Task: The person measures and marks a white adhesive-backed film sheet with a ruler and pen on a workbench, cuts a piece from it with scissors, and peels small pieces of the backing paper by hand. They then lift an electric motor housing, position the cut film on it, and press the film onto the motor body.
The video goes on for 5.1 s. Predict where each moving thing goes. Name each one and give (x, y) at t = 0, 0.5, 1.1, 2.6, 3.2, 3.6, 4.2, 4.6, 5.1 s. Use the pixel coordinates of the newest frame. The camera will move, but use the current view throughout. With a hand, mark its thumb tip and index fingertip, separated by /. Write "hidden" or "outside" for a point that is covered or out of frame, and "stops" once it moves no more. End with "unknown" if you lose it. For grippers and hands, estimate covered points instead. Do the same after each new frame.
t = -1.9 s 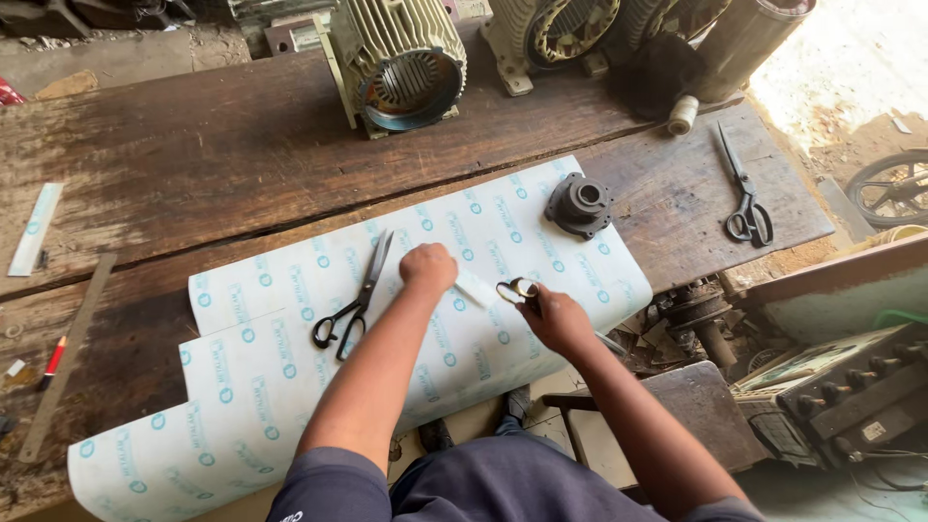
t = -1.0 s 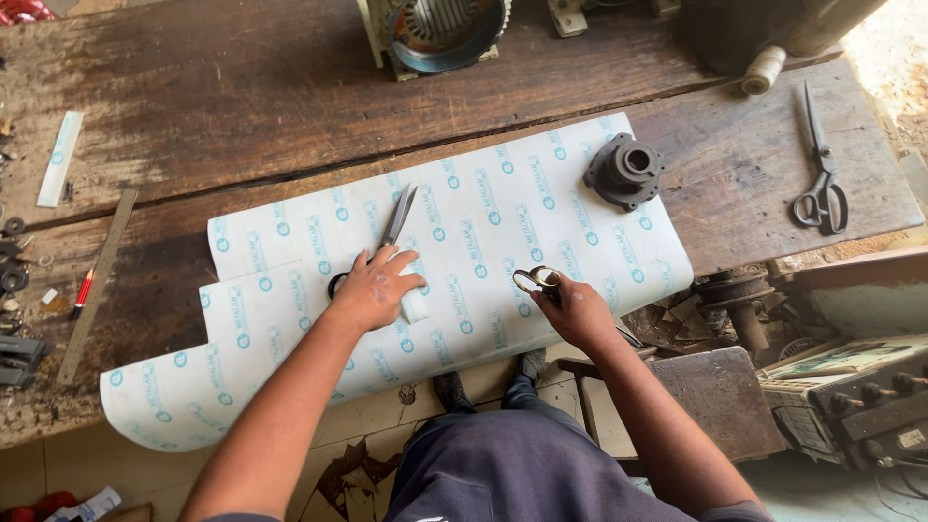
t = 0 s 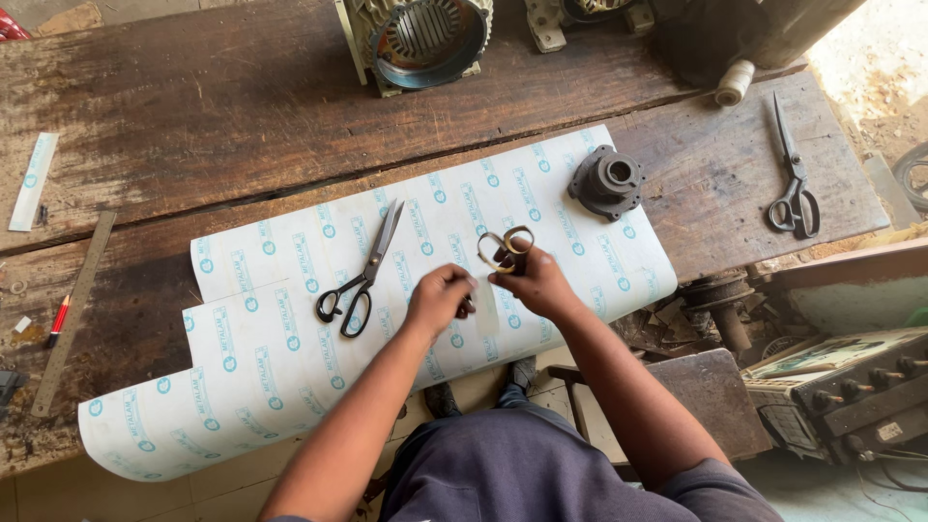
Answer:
gold-handled scissors: (519, 273) (551, 301) (534, 282) (535, 282) (532, 287) (538, 280) (537, 289) stops
small white film strip: (484, 306) (451, 273) (474, 270) (481, 278) (478, 282) (483, 272) hidden hidden hidden
left hand: (469, 280)/(471, 284) (434, 274)/(422, 259) (483, 281)/(473, 264) (476, 285)/(481, 268) (471, 283)/(482, 271) (485, 286)/(480, 273) (489, 289)/(467, 220) stops
right hand: (491, 278)/(501, 264) (522, 297)/(532, 288) (504, 276)/(517, 278) (507, 287)/(517, 277) (507, 294)/(517, 280) (507, 279)/(520, 274) (506, 287)/(520, 282) (510, 277)/(522, 273) (507, 286)/(521, 280)

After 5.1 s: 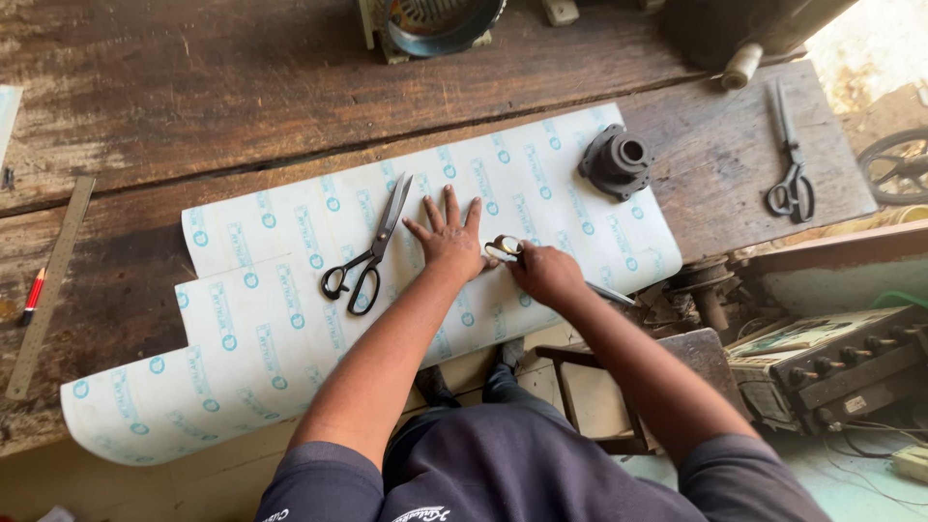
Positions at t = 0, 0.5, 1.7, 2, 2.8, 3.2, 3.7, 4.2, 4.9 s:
gold-handled scissors: (545, 268) (549, 263) (550, 273) (548, 270) (604, 275) (675, 229) (742, 183) stops
small white film strip: hidden hidden hidden hidden hidden (455, 255) (482, 256) (508, 229) (452, 243)
left hand: (498, 265)/(476, 197) (491, 262)/(473, 196) (493, 263)/(473, 193) (495, 263)/(473, 194) (487, 268)/(483, 242) (474, 238)/(464, 227) (475, 230)/(473, 231) (482, 222)/(485, 221) (437, 241)/(436, 236)
right hand: (511, 266)/(524, 260) (513, 248)/(526, 245) (512, 260)/(524, 256) (509, 265)/(524, 262) (566, 281)/(580, 256) (674, 237)/(654, 223) (667, 218)/(654, 196) (513, 248)/(511, 211) (454, 264)/(443, 231)

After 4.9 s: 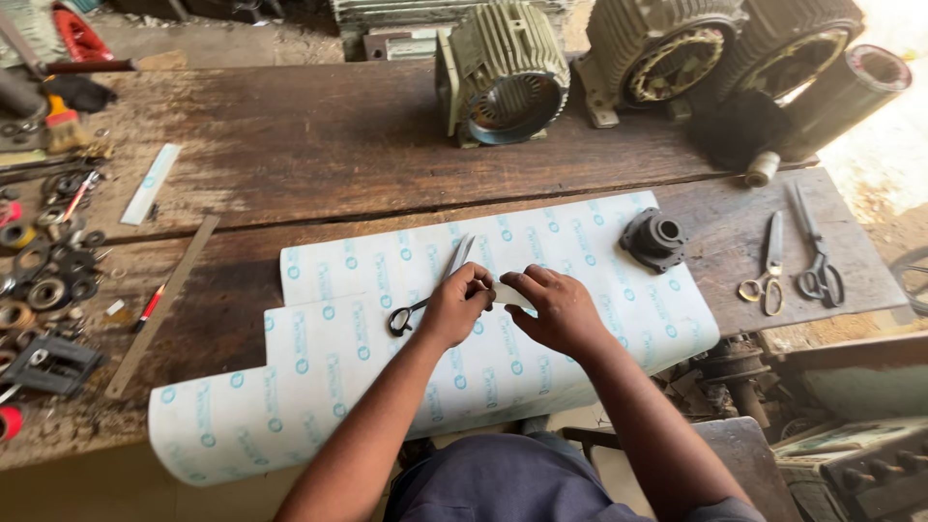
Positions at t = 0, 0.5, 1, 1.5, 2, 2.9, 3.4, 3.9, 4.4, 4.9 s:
small white film strip: (509, 294) (529, 276) (533, 280) (522, 267) (507, 271) (508, 270) (522, 266) (523, 268) (522, 271) (513, 277)
left hand: (493, 293)/(492, 288) (505, 271)/(508, 270) (506, 272)/(509, 269) (501, 271)/(502, 261) (490, 269)/(495, 268) (492, 264)/(494, 261) (497, 266)/(502, 259) (503, 269)/(501, 265) (501, 269)/(499, 259) (511, 307)/(507, 302)
right hand: (511, 311)/(505, 281) (534, 292)/(529, 258) (530, 293)/(530, 259) (517, 281)/(523, 254) (509, 282)/(509, 253) (502, 285)/(510, 258) (511, 274)/(516, 253) (510, 274)/(513, 263) (510, 284)/(515, 253) (531, 268)/(527, 260)

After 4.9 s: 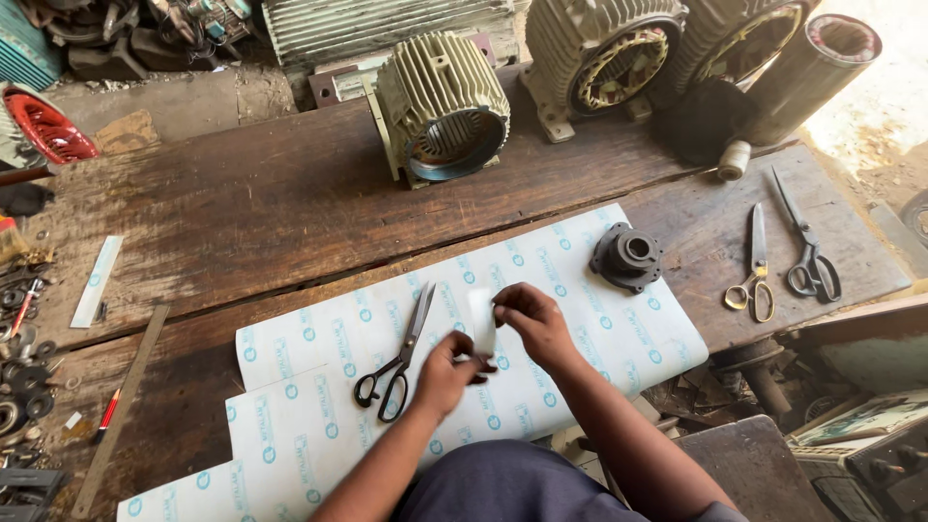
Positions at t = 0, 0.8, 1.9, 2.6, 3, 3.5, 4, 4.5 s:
small white film strip: (481, 320) (488, 351) (468, 344) (465, 337) (464, 338) (477, 337) (493, 334) (501, 293)
left hand: (483, 353)/(480, 346) (464, 351)/(462, 341) (456, 343)/(458, 337) (451, 333)/(452, 329) (454, 333)/(455, 330) (455, 331)/(461, 325) (470, 335)/(471, 324) (482, 289)/(484, 284)
right hand: (497, 309)/(494, 300) (496, 348)/(489, 342) (473, 357)/(467, 334) (467, 353)/(461, 322) (468, 357)/(462, 329) (474, 343)/(471, 328) (481, 342)/(483, 325) (495, 293)/(498, 282)

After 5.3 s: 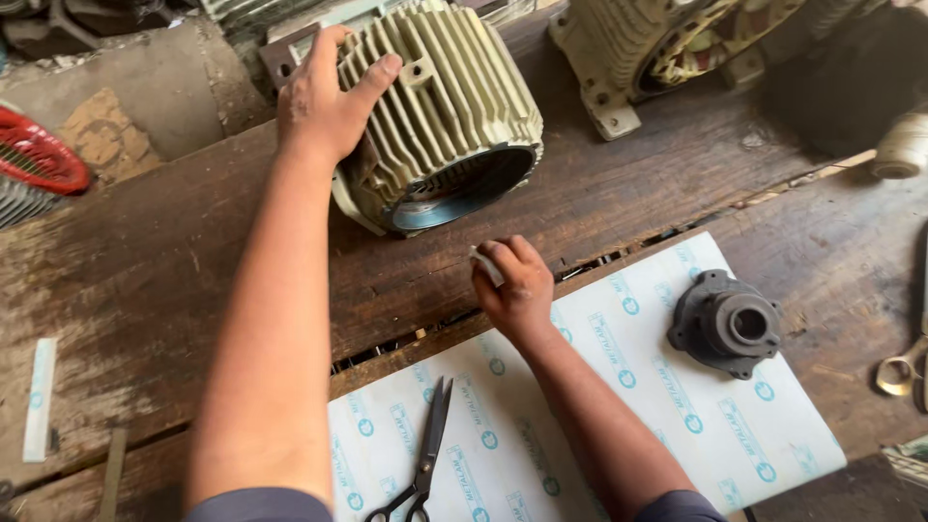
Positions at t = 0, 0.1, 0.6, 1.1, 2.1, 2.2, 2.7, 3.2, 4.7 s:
small white film strip: (487, 265) (489, 266) (504, 252) (447, 207) (442, 237) (440, 240) (426, 244) hidden hidden
cream finned empty motor housing: (435, 119) (435, 119) (397, 191) (346, 228) (358, 282) (354, 286) (332, 290) (333, 288) (427, 210)
left hand: (394, 66)/(353, 33) (394, 66)/(354, 46) (337, 181)/(287, 180) (223, 271)/(247, 263) (313, 272)/(333, 264) (312, 276)/(332, 269) (299, 295)/(321, 289) (299, 288)/(322, 284) (384, 250)/(382, 234)
right hand: (475, 261)/(481, 247) (477, 261)/(483, 247) (495, 253)/(496, 240) (441, 218)/(439, 203) (438, 252)/(427, 231) (436, 253)/(426, 226) (425, 256)/(415, 236) (428, 254)/(412, 238) (464, 173)/(451, 168)

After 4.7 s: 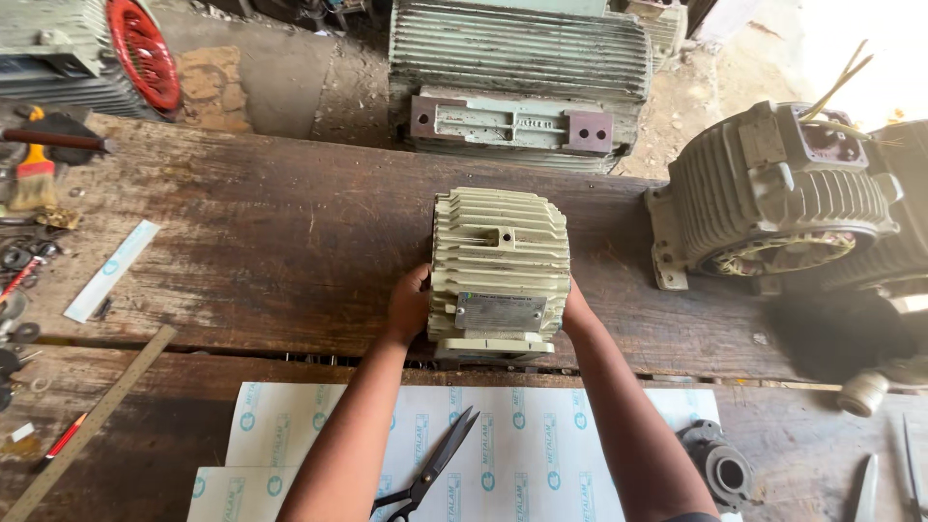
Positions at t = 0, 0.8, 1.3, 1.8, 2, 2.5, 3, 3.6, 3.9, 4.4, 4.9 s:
right hand: (537, 260)/(525, 251) (525, 289)/(520, 268) (522, 287)/(518, 273) (522, 283)/(517, 274) (532, 294)/(538, 281) (529, 286)/(519, 280) (530, 291)/(526, 281) (549, 295)/(544, 285) (529, 307)/(529, 289) (544, 265)/(534, 263) (537, 266)/(530, 254)

